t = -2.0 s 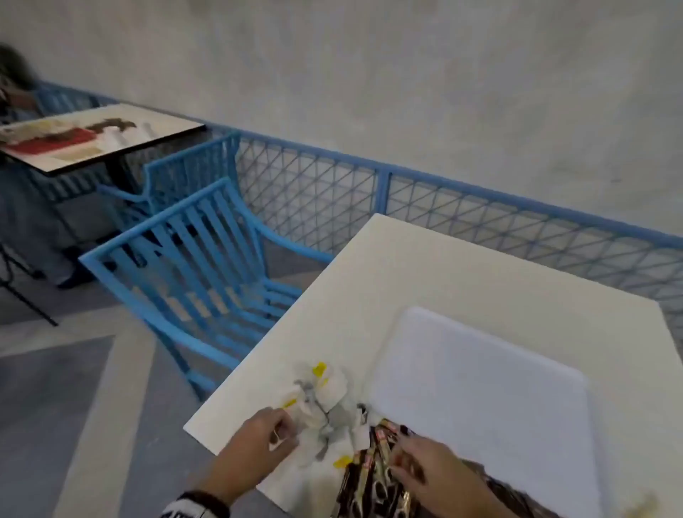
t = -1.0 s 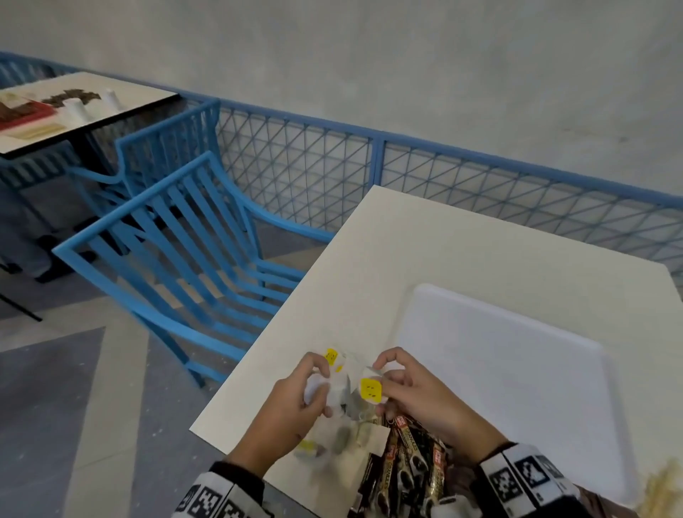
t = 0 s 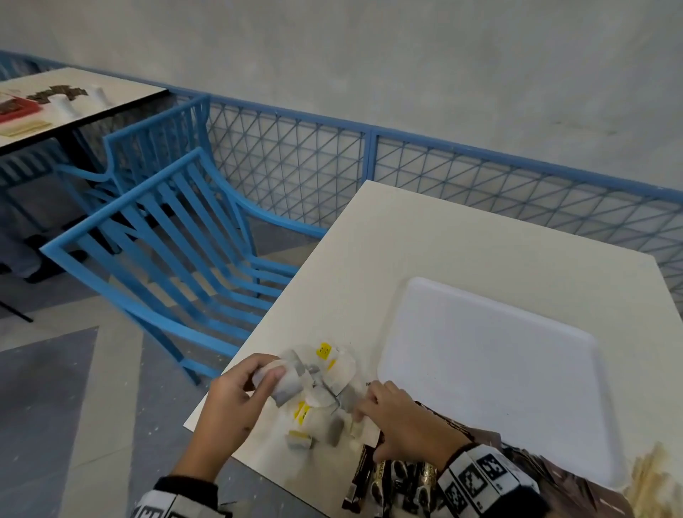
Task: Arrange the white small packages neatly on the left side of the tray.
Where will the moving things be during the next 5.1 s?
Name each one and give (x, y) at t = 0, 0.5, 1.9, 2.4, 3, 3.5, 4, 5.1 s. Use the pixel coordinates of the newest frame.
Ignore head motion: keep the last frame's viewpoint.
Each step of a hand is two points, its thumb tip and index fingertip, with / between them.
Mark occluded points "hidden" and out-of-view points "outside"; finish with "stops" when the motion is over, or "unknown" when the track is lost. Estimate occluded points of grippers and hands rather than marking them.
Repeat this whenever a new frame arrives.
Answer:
white tea bag: hidden hidden hidden hidden hidden (519, 338) (442, 304) (424, 275)
white tea bag with yellow tag: hidden hidden hidden hidden hidden (455, 346) (393, 307) (398, 296)
bunch of white tea bags: (280, 380) (298, 417) (316, 363) (392, 351) (465, 338) (440, 340) (382, 302) (388, 294)
left hand: (287, 370)/(287, 367) (299, 398)/(315, 399) (326, 365)/(323, 342) (397, 331)/(410, 337) (487, 336)/(473, 325) (462, 343)/(453, 328) (399, 301)/(396, 296) (404, 298)/(401, 293)
right hand: (371, 448)/(355, 413) (315, 414)/(314, 416) (350, 389)/(344, 376) (396, 351)/(409, 329) (472, 360)/(473, 350) (492, 357)/(504, 356) (451, 318)/(448, 308) (427, 283)/(446, 274)

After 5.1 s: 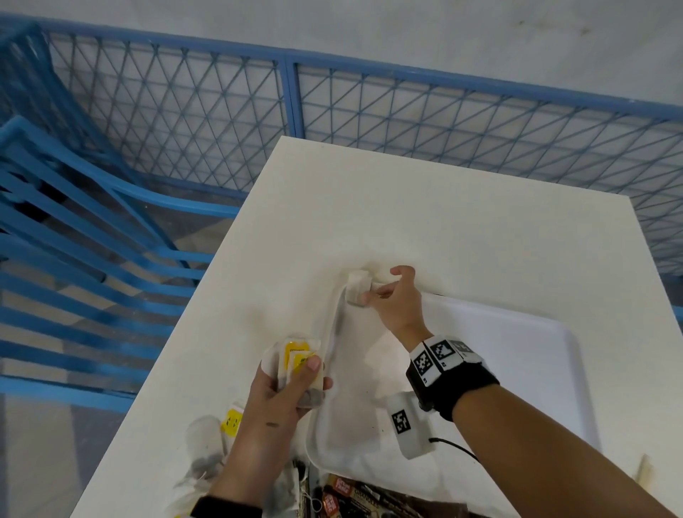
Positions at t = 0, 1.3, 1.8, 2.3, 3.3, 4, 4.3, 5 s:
white tea bag with yellow tag: (304, 374) (377, 298) (382, 287) stops
white tea bag with yellow tag: hidden (288, 340) (289, 343) (317, 341) (351, 316) (353, 298) stops
white tea bag: hidden hidden hidden hidden (277, 344) (286, 346) (296, 345) (340, 361)
bunch of white tea bags: (291, 367) (281, 346) (280, 348) (305, 345) (263, 354) (272, 355) (281, 356) (292, 359)
left hand: (319, 363)/(315, 350) (296, 353)/(299, 330) (298, 358)/(300, 339) (333, 350)/(324, 331) (284, 365)/(280, 340) (283, 367)/(288, 340) (293, 365)/(294, 338) (323, 363)/(315, 342)
right hand: (365, 292)/(389, 273) (383, 311)/(392, 307) (384, 294)/(408, 288) (345, 325)/(347, 335) (358, 337)/(354, 326) (358, 310)/(376, 305) (347, 309)/(355, 316) (329, 366)/(333, 365)

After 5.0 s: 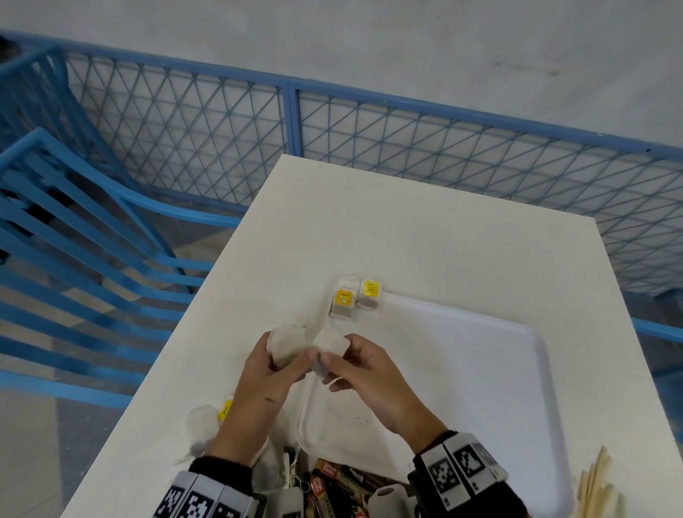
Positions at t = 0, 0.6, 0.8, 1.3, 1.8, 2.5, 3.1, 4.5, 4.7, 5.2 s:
white tea bag: (330, 346) (370, 312) (365, 306) stops
white tea bag: hidden (288, 347) (291, 347) (291, 343) (300, 348) (319, 365) (348, 331) (337, 315) stops
white tea bag: hidden hidden hidden hidden hidden hidden (288, 361) (314, 359) (329, 357) (364, 318)
white tea bag: hidden hidden hidden hidden hidden hidden (258, 354) (282, 354) stops
bunch of white tea bags: (288, 346) (287, 350) (290, 351) (289, 347) (295, 348) (296, 358) (272, 360) (292, 356) hidden hidden
left hand: (316, 349)/(308, 333) (299, 355)/(304, 332) (307, 351)/(304, 334) (293, 343)/(304, 340) (317, 351)/(314, 342) (303, 356)/(313, 344) (278, 354)/(285, 342) (302, 351)/(305, 341) (291, 346)/(300, 342) (289, 352)/(297, 347)
right hand: (320, 353)/(324, 354) (370, 320)/(376, 319) (365, 311)/(382, 308) (363, 307)/(382, 305) (304, 370)/(318, 358) (333, 347)/(333, 356) (347, 344)/(348, 333) (318, 373)/(322, 376) (336, 368)/(339, 370) (371, 324)/(372, 328)

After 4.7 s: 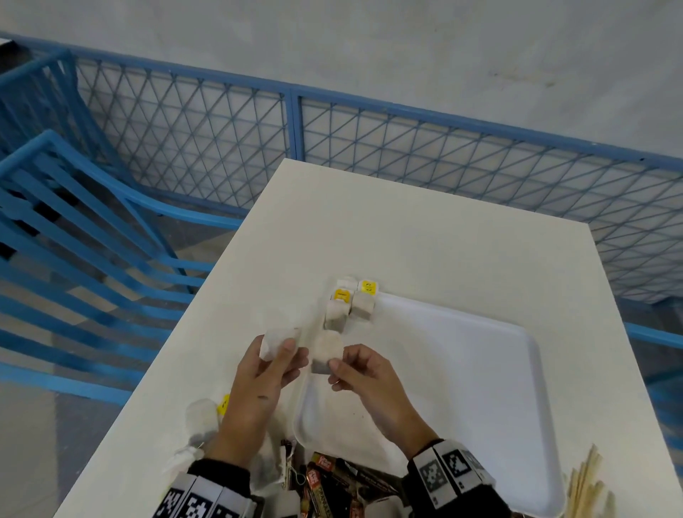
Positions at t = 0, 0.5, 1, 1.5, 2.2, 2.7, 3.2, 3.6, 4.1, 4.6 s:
white tea bag: (327, 351) (361, 317) stops
white tea bag: (279, 343) (278, 348) (292, 348) (301, 362) (332, 325) stops
white tea bag with yellow tag: hidden hidden hidden hidden hidden (241, 427) (240, 426) (228, 415) (172, 422) (148, 440)
white tea bag: hidden hidden hidden hidden (206, 411) (196, 392) (147, 430) (186, 407) (150, 422) (118, 442)
left hand: (290, 340)/(298, 336) (288, 346)/(295, 341) (297, 345)/(307, 340) (296, 357)/(296, 356) (221, 424)/(200, 399) (204, 401)/(180, 374) (181, 437)/(179, 412) (196, 404)/(229, 397) (192, 417)/(208, 404) (172, 429)/(188, 419)
right hand: (333, 362)/(335, 364) (368, 322)/(369, 326) (362, 320)/(368, 320) (310, 367)/(312, 363) (333, 334)/(339, 338) (313, 347)/(319, 350) (252, 425)/(257, 407) (235, 424)/(244, 414) (219, 460)/(246, 413) (238, 451)/(233, 433)

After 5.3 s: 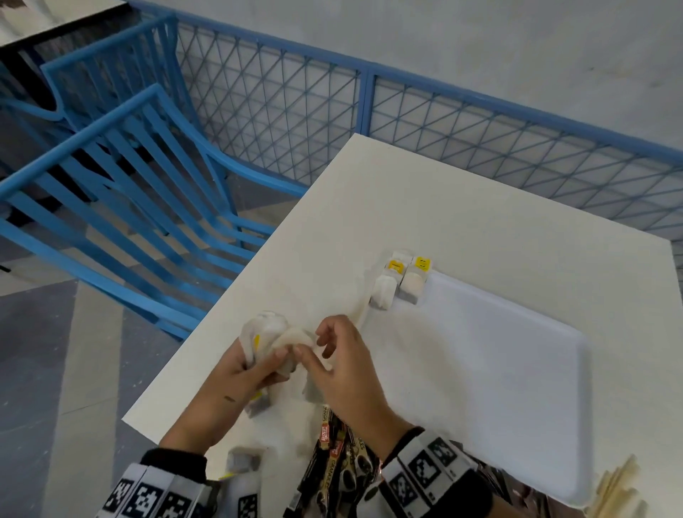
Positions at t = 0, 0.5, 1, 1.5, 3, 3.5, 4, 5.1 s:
white tea bag with yellow tag: (243, 460) (240, 479) (289, 375) hidden (409, 299) (407, 296) (410, 289) (410, 289)
white tea bag: (293, 346) (247, 345) (273, 343) (358, 350) (351, 317) (362, 319) (366, 313) (387, 313)
white tea bag with yellow tag: (263, 336) (206, 342) (240, 336) (325, 332) (324, 308) (334, 311) (335, 307) (305, 311)
white tea bag: (248, 340) (189, 344) (225, 339) (307, 338) (308, 312) (317, 314) (320, 312) (290, 314)
left hand: (283, 346)/(290, 332) (233, 355)/(241, 330) (266, 345)/(271, 328) (348, 352)/(355, 349) (351, 324)/(353, 320) (351, 326)/(361, 324) (356, 310)/(364, 310) (318, 316)/(333, 309)
right hand: (299, 345)/(316, 339) (258, 500)/(255, 500) (282, 400)/(292, 373) (368, 346)/(378, 360) (412, 313)/(412, 314) (411, 306)/(417, 307) (361, 321)/(377, 338) (383, 330)/(398, 313)

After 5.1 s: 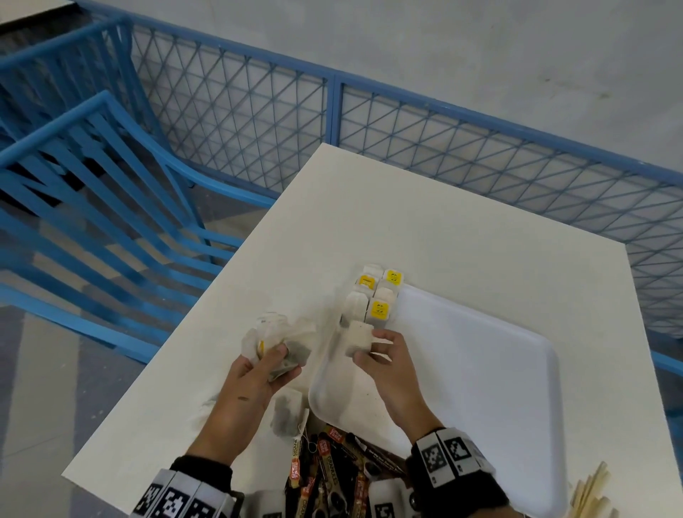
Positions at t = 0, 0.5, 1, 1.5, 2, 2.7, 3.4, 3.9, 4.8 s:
white tea bag: (356, 336) (353, 321) stops
white tea bag: (296, 344) (291, 347) (317, 344) (364, 342) (374, 331) stops
white tea bag: hidden hidden (290, 343) (289, 347) (298, 347) (309, 345) (337, 340) (341, 337) (347, 338)
white tea bag with yellow tag: (267, 342) (261, 345) (276, 352) (273, 352) hidden hidden (290, 346) (288, 345) (319, 359)
white tea bag: (251, 345) (245, 349) (262, 350) (261, 352) (268, 354) (271, 353) (244, 355) (241, 355) (275, 358)
left hand: (282, 345)/(299, 336) (276, 349)/(294, 343) (298, 356)/(312, 345) (300, 354)/(305, 350) (308, 361)/(309, 341) (310, 359)/(317, 350) (286, 352)/(294, 341) (283, 355)/(290, 345) (310, 365)/(319, 360)
right hand: (355, 352)/(369, 334) (347, 330)/(365, 323) (353, 331)/(342, 342) (365, 356)/(360, 353) (378, 339)/(395, 336) (320, 359)/(321, 357) (343, 356)/(343, 354) (346, 350)/(347, 351) (324, 372)/(321, 367)

